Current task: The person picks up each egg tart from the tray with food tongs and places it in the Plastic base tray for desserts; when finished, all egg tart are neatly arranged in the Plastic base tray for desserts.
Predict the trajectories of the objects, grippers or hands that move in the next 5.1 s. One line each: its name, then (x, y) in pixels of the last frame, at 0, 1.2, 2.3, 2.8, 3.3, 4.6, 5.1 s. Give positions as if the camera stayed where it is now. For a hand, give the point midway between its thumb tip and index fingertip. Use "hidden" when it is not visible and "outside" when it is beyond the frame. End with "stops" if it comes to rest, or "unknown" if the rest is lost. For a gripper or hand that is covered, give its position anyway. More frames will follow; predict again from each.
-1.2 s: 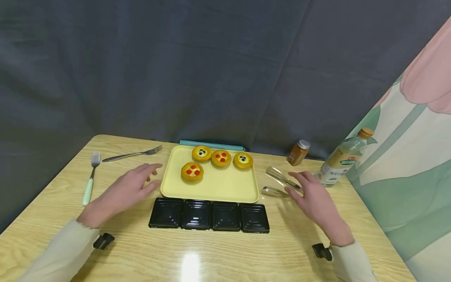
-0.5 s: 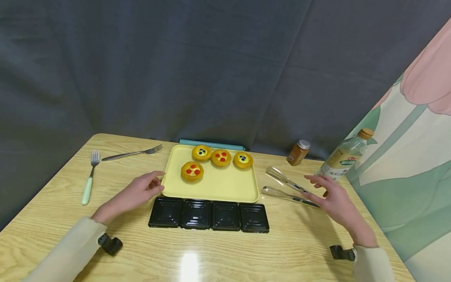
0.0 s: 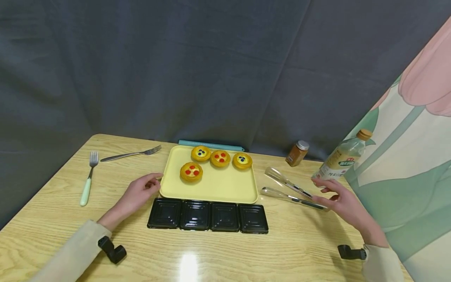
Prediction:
metal food tongs: (292, 192) (292, 192) (287, 185) (279, 174) (269, 176) (262, 172) (263, 176)
right hand: (318, 187) (312, 193) (304, 190) (294, 181) (284, 181) (278, 178) (279, 184)

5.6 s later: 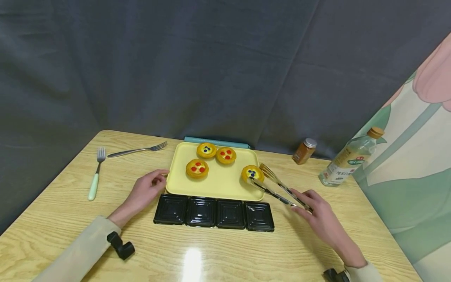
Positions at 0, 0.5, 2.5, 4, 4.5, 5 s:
metal food tongs: (279, 191) (285, 205) (296, 221) (264, 177) (258, 171) (252, 167)
egg tart with blueberries: (252, 175) (256, 188) (260, 211) stops
right hand: (295, 198) (303, 213) (313, 231) (280, 186) (273, 177) (267, 172)

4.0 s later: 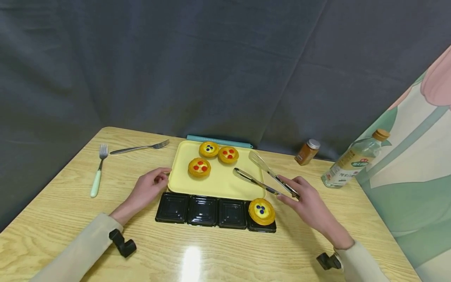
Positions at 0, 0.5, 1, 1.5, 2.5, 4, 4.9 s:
metal food tongs: (266, 177) (260, 171) (255, 167) (250, 164) (250, 165) (259, 184) (262, 207)
egg tart with red berries: (228, 155) (228, 155) (228, 155) (228, 155) (229, 157) (232, 173) (232, 193)
right hand: (283, 186) (275, 178) (269, 173) (265, 170) (266, 171) (277, 192) (280, 216)

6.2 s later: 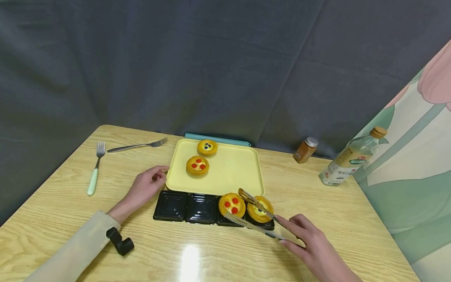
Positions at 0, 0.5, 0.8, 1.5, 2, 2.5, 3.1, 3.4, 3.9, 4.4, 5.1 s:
metal food tongs: (264, 219) (263, 213) (259, 204) (249, 185) (240, 176) (232, 172) (225, 172) (224, 173) (224, 173) (228, 173) (231, 183)
egg tart with red berries: (197, 165) (197, 165) (197, 165) (197, 165) (197, 165) (197, 165) (197, 165) (197, 165) (198, 166) (201, 167) (202, 174)
right hand: (281, 230) (282, 222) (279, 212) (267, 192) (258, 184) (249, 179) (242, 178) (240, 180) (240, 180) (245, 181) (250, 191)

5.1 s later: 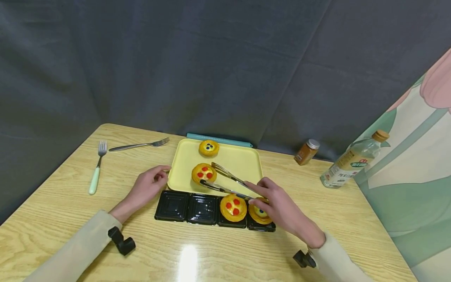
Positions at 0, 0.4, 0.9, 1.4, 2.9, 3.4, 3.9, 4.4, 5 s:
metal food tongs: (233, 184) (236, 196) (235, 206) (235, 212) (241, 184) (242, 169) (235, 161) (230, 157) (228, 156)
egg tart with red berries: (204, 175) (206, 184) (203, 196) (202, 202) (206, 203) stops
right hand: (252, 192) (256, 202) (257, 214) (256, 219) (261, 193) (258, 178) (251, 168) (245, 161) (243, 161)

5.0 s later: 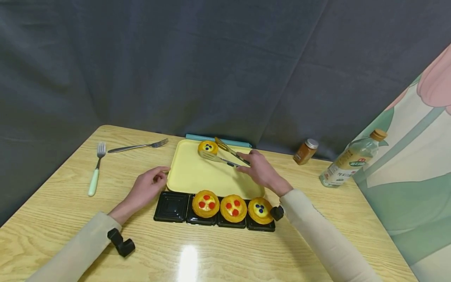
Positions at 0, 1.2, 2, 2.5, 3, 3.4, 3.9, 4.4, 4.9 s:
metal food tongs: (227, 156) (230, 159) (232, 170) (228, 180) (218, 189) (207, 201) (202, 209) (205, 208) (239, 201)
egg tart with blueberries: (208, 149) (209, 152) (206, 161) (201, 170) (189, 181) (177, 196) (173, 202) stops
right hand: (242, 161) (245, 165) (248, 178) (247, 189) (239, 199) (230, 209) (225, 215) (228, 214) (259, 210)

